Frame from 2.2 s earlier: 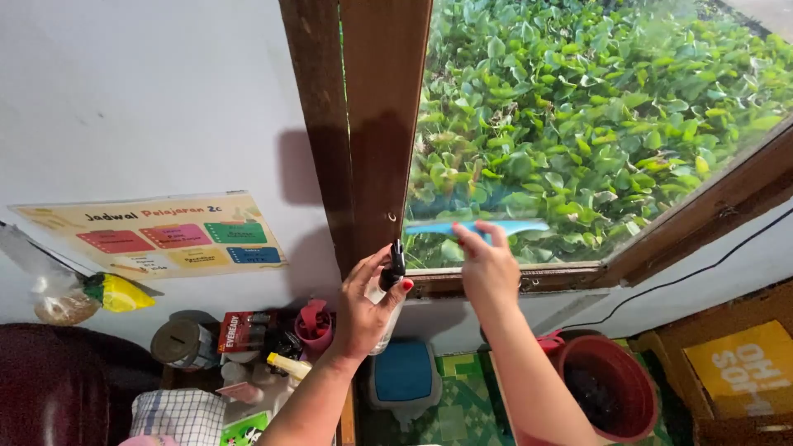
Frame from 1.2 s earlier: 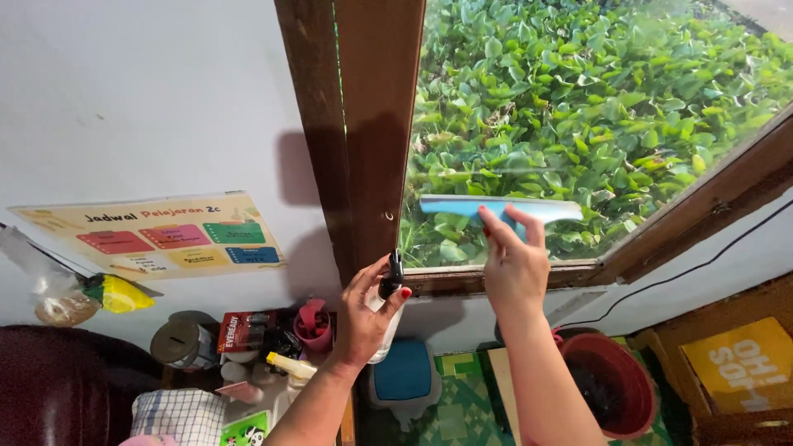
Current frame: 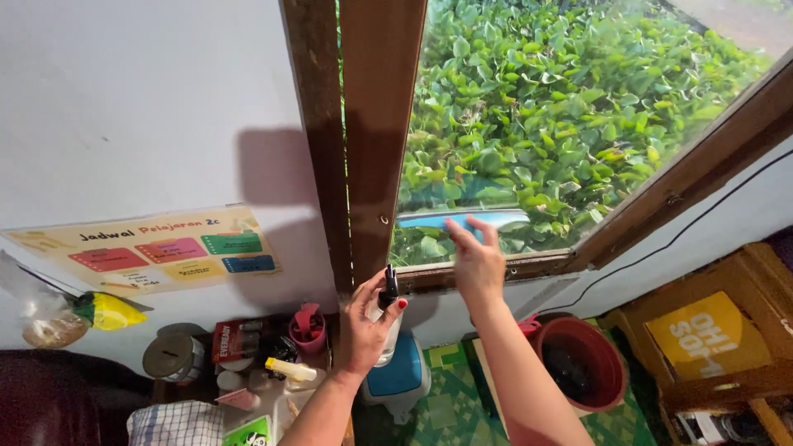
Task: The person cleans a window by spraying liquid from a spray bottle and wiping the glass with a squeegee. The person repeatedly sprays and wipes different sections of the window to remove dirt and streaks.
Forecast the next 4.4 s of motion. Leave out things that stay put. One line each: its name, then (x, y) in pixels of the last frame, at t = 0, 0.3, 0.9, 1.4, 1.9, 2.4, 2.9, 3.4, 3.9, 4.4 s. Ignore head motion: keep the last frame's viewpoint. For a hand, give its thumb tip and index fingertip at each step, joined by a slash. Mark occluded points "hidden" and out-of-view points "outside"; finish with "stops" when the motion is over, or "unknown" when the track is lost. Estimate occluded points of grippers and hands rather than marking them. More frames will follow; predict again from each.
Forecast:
blue squeegee: (463, 228) (456, 235) (454, 253) (460, 249) (460, 246) (455, 253) (456, 248) (468, 229) (457, 242) (448, 262)
left hand: (403, 303)/(389, 271) (404, 312)/(389, 282) (401, 318)/(386, 287) (409, 302)/(389, 271) (390, 308)/(376, 279) (389, 310)/(374, 281) (397, 310)/(382, 281) (397, 312)/(383, 284) (392, 312)/(377, 284) (397, 310)/(384, 283)
right hand: (461, 239)/(447, 223) (455, 246)/(443, 230) (450, 258)/(437, 247) (452, 255)/(441, 246) (451, 255)/(443, 242) (449, 262)/(439, 247) (450, 258)/(439, 245) (459, 243)/(454, 225) (450, 253)/(441, 239) (443, 269)/(431, 259)

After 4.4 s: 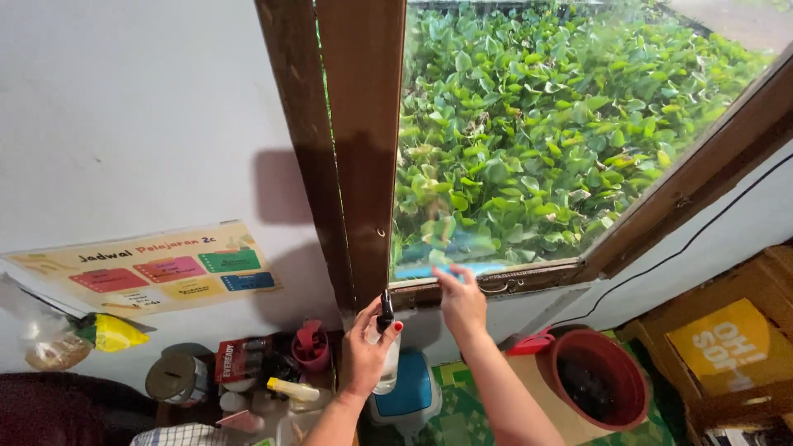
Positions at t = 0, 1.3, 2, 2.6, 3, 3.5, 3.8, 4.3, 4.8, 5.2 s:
clear spray bottle with black nozzle: (385, 343) (384, 351) (397, 339) (461, 342) (467, 340) (434, 343) (417, 340) (419, 339) (404, 348) (421, 346)
blue squeegee: (451, 275) (439, 286) (463, 268) (586, 222) (508, 245) (531, 223) (477, 261) (518, 200) (459, 280) (496, 243)
left hand: (399, 326)/(384, 298) (396, 331)/(381, 304) (409, 321)/(393, 295) (482, 317)/(462, 299) (475, 316)/(450, 293) (450, 318)/(422, 291) (432, 319)/(411, 289) (434, 317)/(415, 287) (418, 326)/(399, 297) (436, 324)/(415, 295)
right hand: (446, 283)/(434, 272) (433, 291)/(422, 283) (460, 275)/(449, 263) (581, 240)/(579, 222) (498, 255)/(487, 239) (516, 243)/(519, 216) (471, 266)/(462, 256) (513, 219)/(510, 196) (449, 285)/(444, 276) (490, 250)/(483, 235)

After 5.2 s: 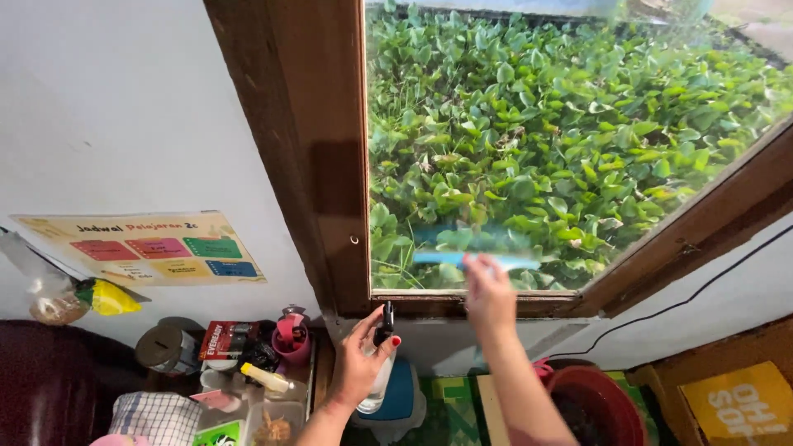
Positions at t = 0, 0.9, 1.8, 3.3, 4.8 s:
clear spray bottle with black nozzle: (379, 359) (432, 371) (368, 363) (494, 361) (507, 367)
blue squeegee: (477, 266) (523, 239) (459, 308) (558, 295) (651, 236)
left hand: (397, 339)/(384, 307) (458, 347)/(447, 320) (385, 340)/(371, 310) (526, 349)/(511, 319) (543, 356)/(542, 347)
right hand: (470, 272)/(464, 256) (515, 252)/(516, 234) (448, 312)/(446, 302) (554, 305)/(551, 290) (652, 254)/(657, 236)

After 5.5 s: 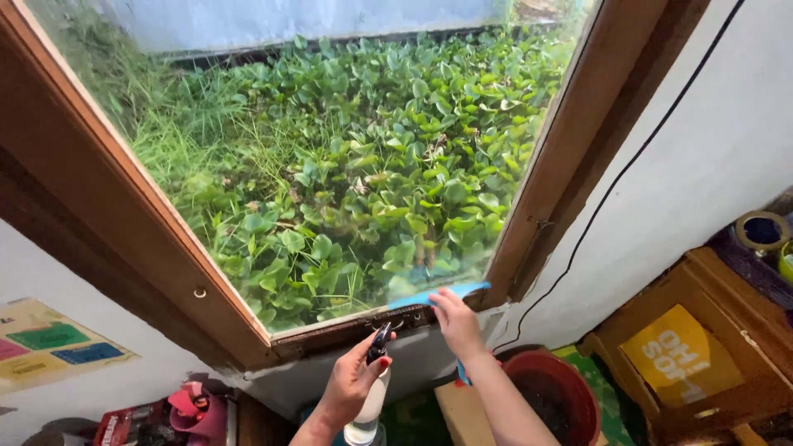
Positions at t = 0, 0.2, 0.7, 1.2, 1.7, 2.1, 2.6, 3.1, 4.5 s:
clear spray bottle with black nozzle: (370, 388) (369, 385) (364, 389) (367, 384) (366, 388) (378, 386) (370, 390) (372, 398) (369, 367)
blue squeegee: (441, 301) (445, 256) (443, 311) (447, 261) (442, 300) (443, 297) (455, 262) (455, 267) (446, 289)
left hand: (387, 357)/(392, 335) (385, 356)/(384, 328) (381, 362)/(376, 332) (384, 360)/(379, 329) (382, 363)/(374, 334) (396, 363)/(389, 332) (384, 369)/(379, 336) (387, 379)/(378, 346) (373, 343)/(359, 324)
right hand: (435, 308)/(430, 295) (441, 269)/(435, 255) (439, 308)/(456, 295) (448, 263)/(463, 282) (444, 291)/(449, 303) (447, 288)/(450, 300) (461, 257)/(467, 276) (463, 261)/(470, 279) (447, 287)/(450, 295)

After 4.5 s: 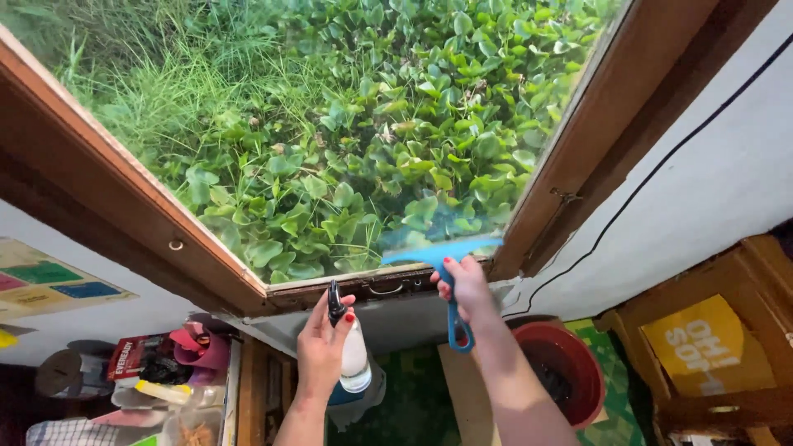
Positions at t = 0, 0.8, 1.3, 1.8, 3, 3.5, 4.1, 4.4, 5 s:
clear spray bottle with black nozzle: (346, 337) (294, 336) (271, 331) (245, 328) (216, 335) (201, 350) (179, 338) (197, 329) (177, 285)
blue squeegee: (444, 260) (404, 279) (413, 231) (380, 240) (322, 227) (349, 290) (273, 213) (330, 290) (375, 252)
left hand: (352, 315)/(341, 291) (307, 317)/(300, 286) (296, 319)/(304, 296) (276, 318)/(272, 275) (242, 316)/(232, 275) (223, 328)/(214, 289) (194, 321)/(189, 280) (209, 311)/(204, 272) (189, 264)/(193, 211)
right hand: (446, 259)/(448, 267) (408, 276)/(407, 284) (425, 239)/(426, 254) (388, 237)/(389, 246) (327, 236)/(337, 236) (349, 286)/(354, 287) (278, 216)/(274, 229) (328, 285)/(326, 304) (360, 277)/(374, 272)

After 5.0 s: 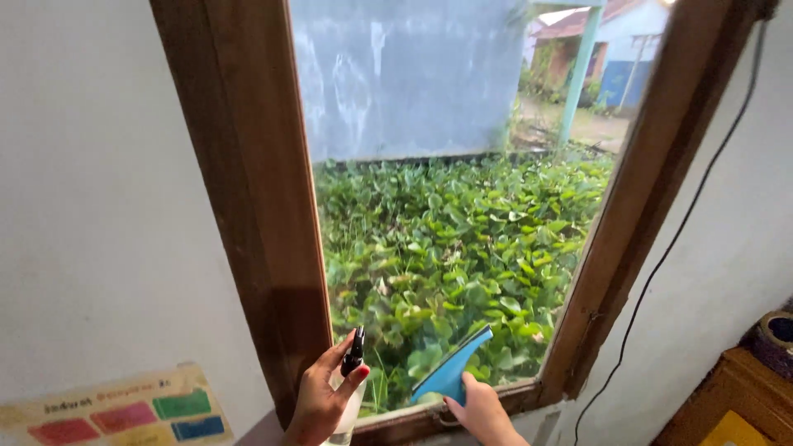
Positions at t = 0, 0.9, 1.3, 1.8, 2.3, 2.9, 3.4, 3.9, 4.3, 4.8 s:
clear spray bottle with black nozzle: (348, 390) (435, 248) (508, 213) (570, 240) (585, 249) (547, 232) (493, 230) (415, 236) (397, 236) (366, 227)
blue squeegee: (454, 374) (554, 158) (656, 34) (654, 41) (653, 41) (612, 74) (610, 46) (586, 37) (568, 30) (590, 143)
left hand: (365, 369)/(356, 332) (458, 199)/(433, 180) (543, 150)/(508, 136) (611, 194)/(592, 186) (634, 216)/(597, 186) (582, 196)/(544, 167) (521, 196)/(504, 177) (439, 204)/(413, 179) (418, 198)/(390, 163) (383, 190)/(360, 161)
right hand: (444, 399)/(455, 394) (548, 163)/(565, 112) (663, 50)/(668, 21) (668, 51)/(657, 29) (669, 47)/(658, 25) (623, 78)/(613, 60) (605, 42)/(609, 28) unknown

